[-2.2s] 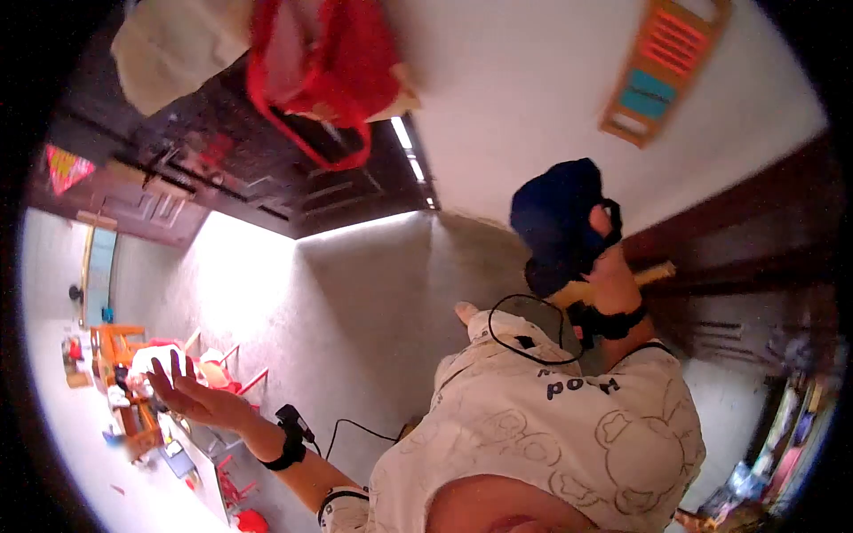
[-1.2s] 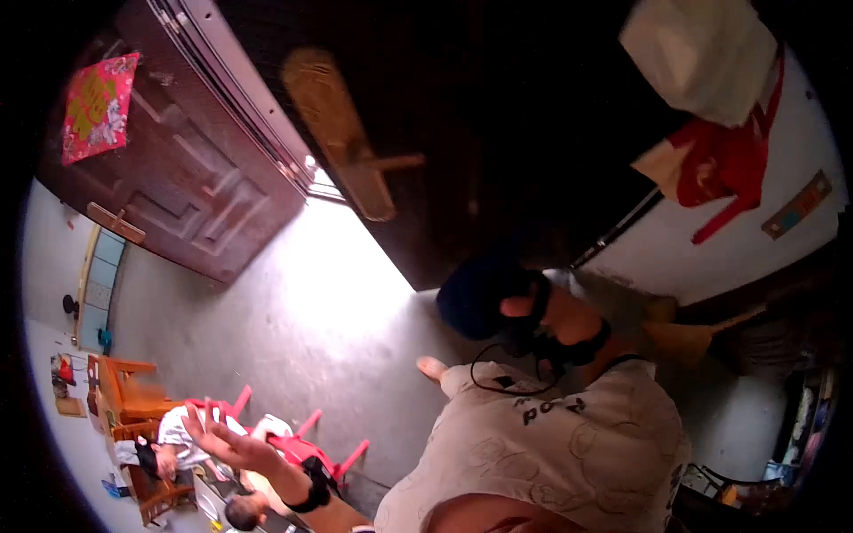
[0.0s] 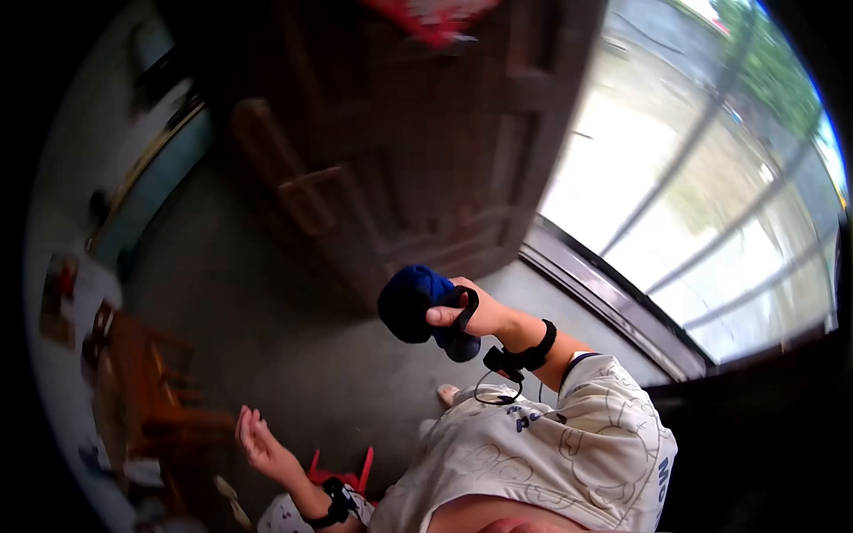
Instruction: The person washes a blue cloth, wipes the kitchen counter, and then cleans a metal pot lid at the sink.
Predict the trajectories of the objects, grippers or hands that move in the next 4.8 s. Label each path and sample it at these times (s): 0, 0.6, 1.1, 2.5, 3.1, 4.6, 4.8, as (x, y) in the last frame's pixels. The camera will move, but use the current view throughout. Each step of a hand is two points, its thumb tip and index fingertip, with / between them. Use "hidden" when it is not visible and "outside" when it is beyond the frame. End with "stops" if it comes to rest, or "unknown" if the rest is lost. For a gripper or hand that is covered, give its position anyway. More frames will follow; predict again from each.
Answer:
blue cloth: (416, 306) (180, 206) (194, 145) (189, 99) (224, 74) (249, 83) (251, 84)
left hand: (254, 422)/(246, 408) (152, 264)/(154, 261) (141, 210)/(146, 213) (180, 101)/(184, 99) (221, 70)/(223, 71) (255, 78)/(257, 82) (256, 79)/(255, 82)
right hand: (427, 314)/(420, 307) (178, 193)/(183, 204) (191, 141)/(195, 146) (196, 96)/(196, 98) (243, 77)/(246, 75) (249, 78)/(252, 78) (256, 77)/(258, 79)

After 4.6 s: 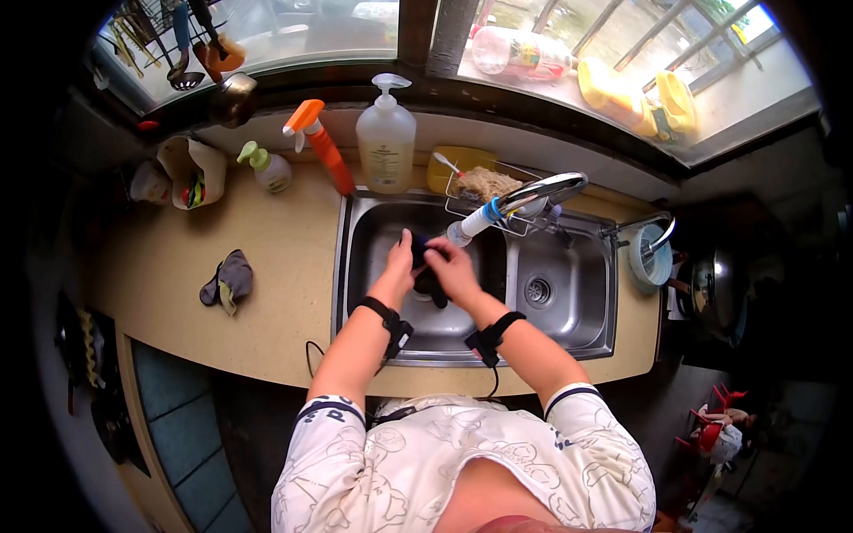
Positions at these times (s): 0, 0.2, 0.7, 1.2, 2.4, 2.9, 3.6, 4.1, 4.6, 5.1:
blue cloth: (425, 266) (441, 265) (449, 272) (433, 268) (440, 280) (413, 262) (421, 263) (423, 260) (417, 265) (410, 270)
left hand: (405, 223)/(418, 235) (429, 232)/(444, 246) (439, 237)/(450, 249) (413, 221)/(416, 229) (417, 250)/(431, 256) (397, 242)/(412, 253) (424, 248)/(424, 231) (392, 240)/(394, 257) (398, 246)/(413, 261) (402, 255)/(423, 264)
right hand: (426, 251)/(427, 243) (442, 229)/(450, 233) (448, 223)/(449, 228) (449, 236)/(445, 235) (443, 241)/(446, 239) (410, 269)/(415, 266) (421, 275)/(417, 242) (410, 258)/(415, 240) (397, 275)/(407, 272) (409, 253)/(422, 257)

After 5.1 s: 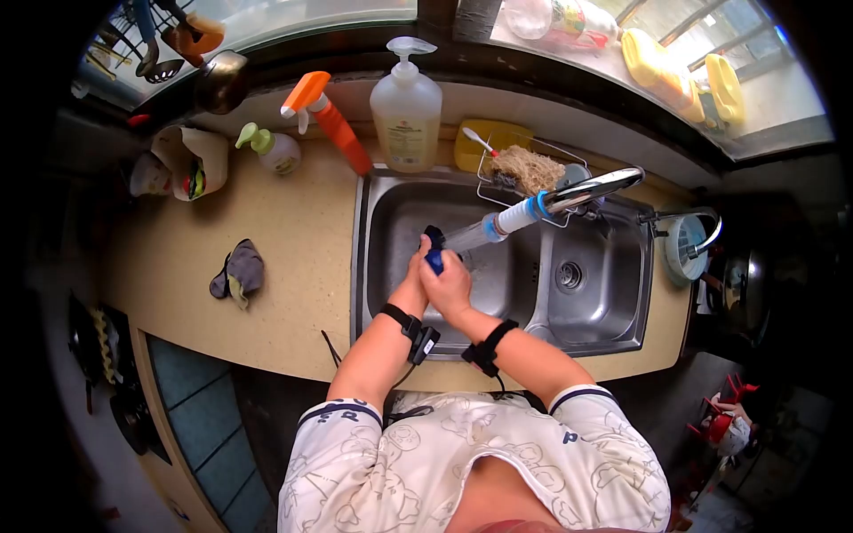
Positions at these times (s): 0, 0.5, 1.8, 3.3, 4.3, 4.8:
blue cloth: (435, 253) (461, 251) (447, 245) (453, 250) (439, 262) (441, 245)
left hand: (426, 235)/(449, 245) (453, 245)/(450, 246) (421, 225)/(442, 233) (453, 240)/(459, 216) (420, 230)/(446, 237) (419, 218)/(438, 233)
right hand: (434, 237)/(449, 240) (457, 218)/(456, 218) (442, 247)/(450, 245) (459, 241)/(452, 244) (422, 264)/(436, 231) (429, 247)/(438, 243)

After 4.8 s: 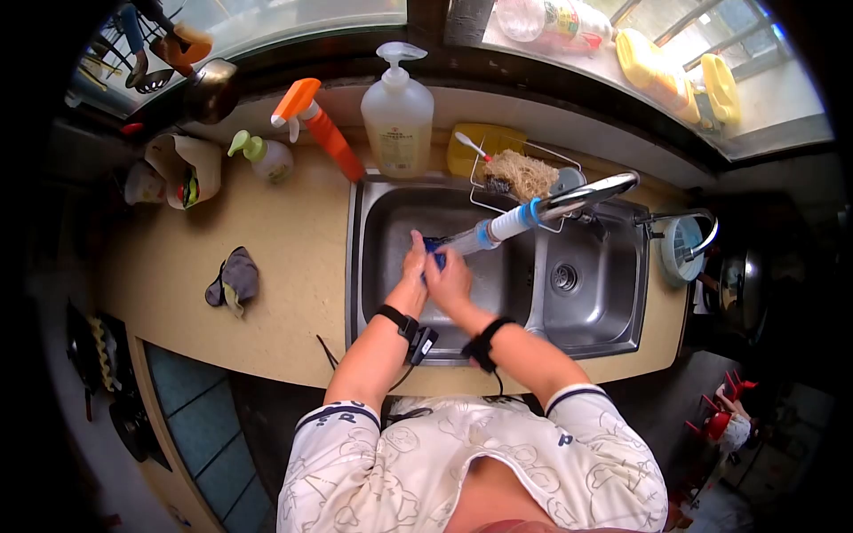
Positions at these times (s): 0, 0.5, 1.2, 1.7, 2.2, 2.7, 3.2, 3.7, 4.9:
blue cloth: (436, 253) (444, 259) (430, 246) (447, 278) (452, 272) (435, 265) (438, 253) (439, 266) (428, 273)
left hand: (414, 226)/(433, 240) (423, 222)/(444, 235) (410, 225)/(398, 221) (427, 241)/(447, 250) (429, 241)/(443, 251) (437, 253)/(419, 227) (410, 235)/(438, 249) (421, 228)/(440, 238) (407, 228)/(406, 221)
right hand: (424, 256)/(432, 252) (453, 230)/(458, 230) (460, 237)/(457, 222) (447, 243)/(459, 248) (462, 229)/(470, 236) (448, 263)/(442, 255) (434, 256)/(438, 252) (445, 252)/(455, 243) (451, 311)/(449, 297)

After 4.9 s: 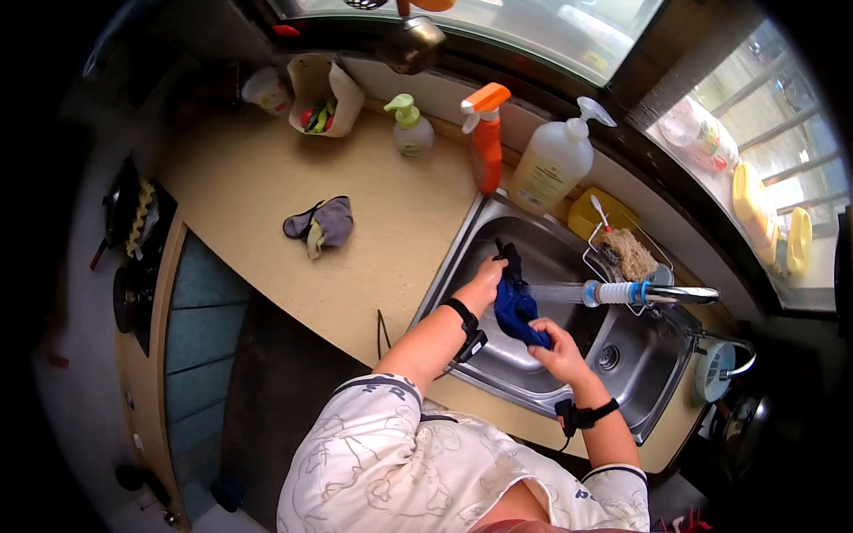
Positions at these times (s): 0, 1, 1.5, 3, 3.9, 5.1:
blue cloth: (516, 304) (530, 316) (522, 296) (533, 274) (537, 296) (527, 314)
left hand: (508, 256)/(508, 249) (548, 289)/(547, 291) (537, 283)/(532, 276) (524, 269)/(548, 276) (505, 259)/(503, 245) (529, 295)/(532, 300)
right hand: (529, 344)/(532, 332) (560, 294)/(517, 292) (501, 314)/(507, 300) (530, 278)/(551, 262) (588, 302)/(585, 292) (557, 302)/(547, 300)

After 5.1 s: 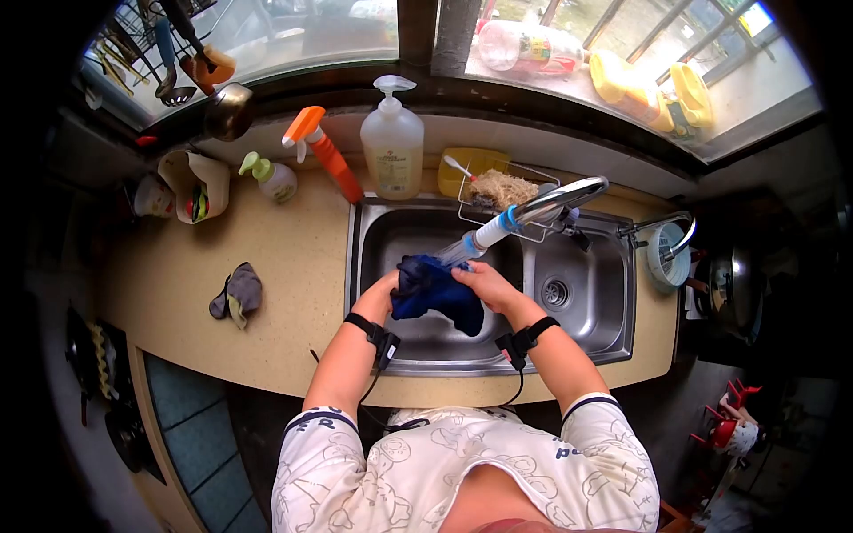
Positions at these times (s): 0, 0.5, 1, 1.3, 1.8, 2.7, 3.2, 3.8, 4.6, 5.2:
blue cloth: (435, 290) (435, 275) (439, 273) (428, 260) (437, 257) (441, 245) (435, 274) (437, 295) (440, 274) (427, 300)
left hand: (429, 273)/(438, 277) (364, 253)/(416, 263) (400, 278)/(388, 250) (387, 264)/(373, 253) (421, 238)/(439, 255) (428, 237)/(439, 250) (392, 246)/(435, 253) (441, 263)/(441, 263) (450, 260)/(442, 257) (417, 254)/(428, 281)
right hand: (453, 268)/(445, 270) (486, 232)/(471, 232) (490, 241)/(485, 242) (506, 240)/(518, 241) (434, 267)/(435, 253) (437, 257)/(438, 245) (458, 268)/(452, 253) (451, 267)/(449, 247) (417, 297)/(417, 282) (420, 314)/(437, 294)

